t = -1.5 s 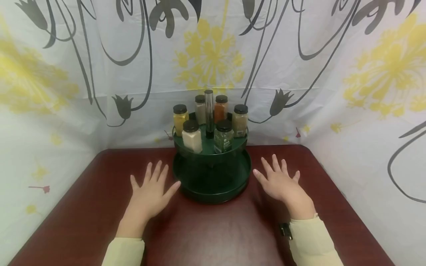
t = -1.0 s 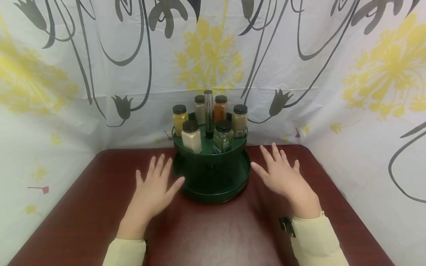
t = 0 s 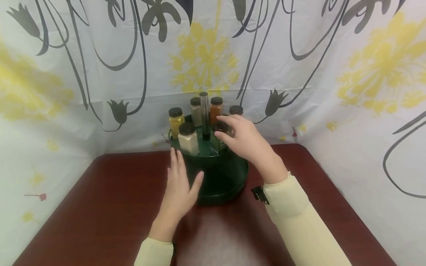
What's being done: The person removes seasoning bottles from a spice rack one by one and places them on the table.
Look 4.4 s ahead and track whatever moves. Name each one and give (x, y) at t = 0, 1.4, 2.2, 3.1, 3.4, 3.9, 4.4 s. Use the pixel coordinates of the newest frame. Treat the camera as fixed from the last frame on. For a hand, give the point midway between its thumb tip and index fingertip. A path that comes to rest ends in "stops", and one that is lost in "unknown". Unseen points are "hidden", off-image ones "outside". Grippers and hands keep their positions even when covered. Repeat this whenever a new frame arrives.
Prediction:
green herb bottle with black lid: (219, 139) (226, 126) (247, 169) (262, 200) (263, 203) (264, 206) (266, 207)
left hand: (194, 161) (188, 151) unknown
right hand: (220, 126) (231, 112) (249, 157) (261, 192) (264, 196) (265, 197) (267, 199)

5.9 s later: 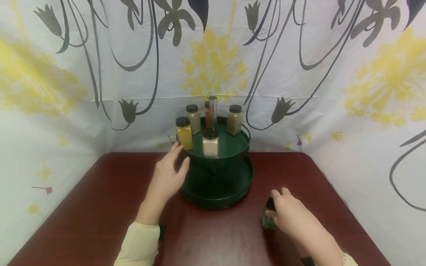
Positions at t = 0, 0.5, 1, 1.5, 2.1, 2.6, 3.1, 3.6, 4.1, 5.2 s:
white seasoning bottle with black lid: (210, 143) (210, 143) (210, 143) (210, 143) (210, 143) (210, 143) (206, 140) (203, 140) (208, 137) (226, 179)
right hand: (272, 206) (270, 205) (264, 185) (242, 156) (214, 130) (209, 132) (210, 132) (207, 128) (212, 123) (232, 165)

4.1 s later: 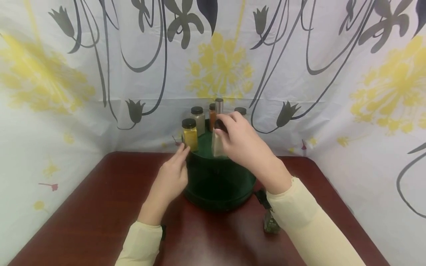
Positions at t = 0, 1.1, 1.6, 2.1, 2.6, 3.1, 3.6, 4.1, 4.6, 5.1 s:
white seasoning bottle with black lid: (220, 140) (238, 182) (248, 194) (246, 210) (245, 220) (247, 220) (249, 219) stops
left hand: (192, 154) (191, 154) (192, 154) (193, 155) (193, 155) (195, 155) (199, 158) (207, 162) (215, 166) (221, 171)
right hand: (219, 125) (238, 167) (246, 178) (246, 204) (252, 216) (255, 214) (255, 214) (249, 213) (242, 192) (240, 187)

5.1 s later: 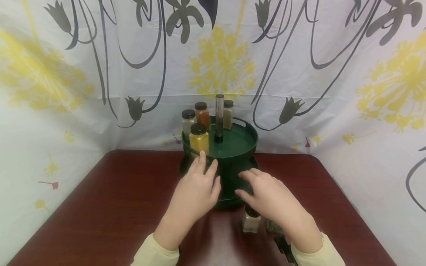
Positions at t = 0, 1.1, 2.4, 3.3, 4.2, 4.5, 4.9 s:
yellow seasoning bottle with black lid: (199, 140) (199, 140) (199, 140) (199, 140) (224, 147) (224, 145) (225, 138)
left hand: (222, 170) (210, 162) (189, 147) (198, 152) stops
right hand: (241, 186) (243, 185) (234, 169) (216, 134) (222, 134) (223, 133) (226, 124)

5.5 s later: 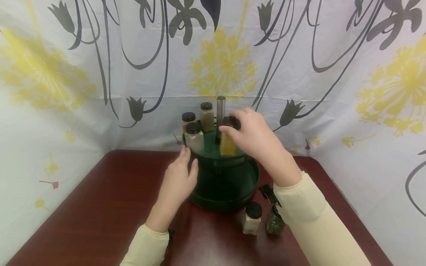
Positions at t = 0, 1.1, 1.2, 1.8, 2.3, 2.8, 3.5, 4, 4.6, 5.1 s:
yellow seasoning bottle with black lid: (229, 137) (229, 160) (229, 163) (229, 183) (230, 191) (231, 196) (230, 203) (229, 208) (227, 216) (227, 219)
right hand: (228, 122) (226, 144) (226, 147) (225, 167) (225, 177) (226, 184) (225, 193) (226, 201) (225, 209) (226, 213)

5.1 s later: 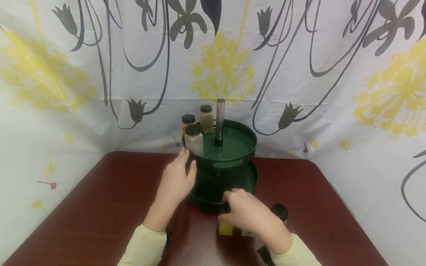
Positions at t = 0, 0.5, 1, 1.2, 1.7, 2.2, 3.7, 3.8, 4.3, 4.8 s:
left hand: (196, 155) (191, 149) (194, 151) (194, 151) (199, 156) (205, 161) (193, 155) stops
right hand: (225, 214) (225, 214) (225, 214) (225, 214) (225, 214) (225, 212) (225, 210) (225, 210) (228, 195) (228, 153)

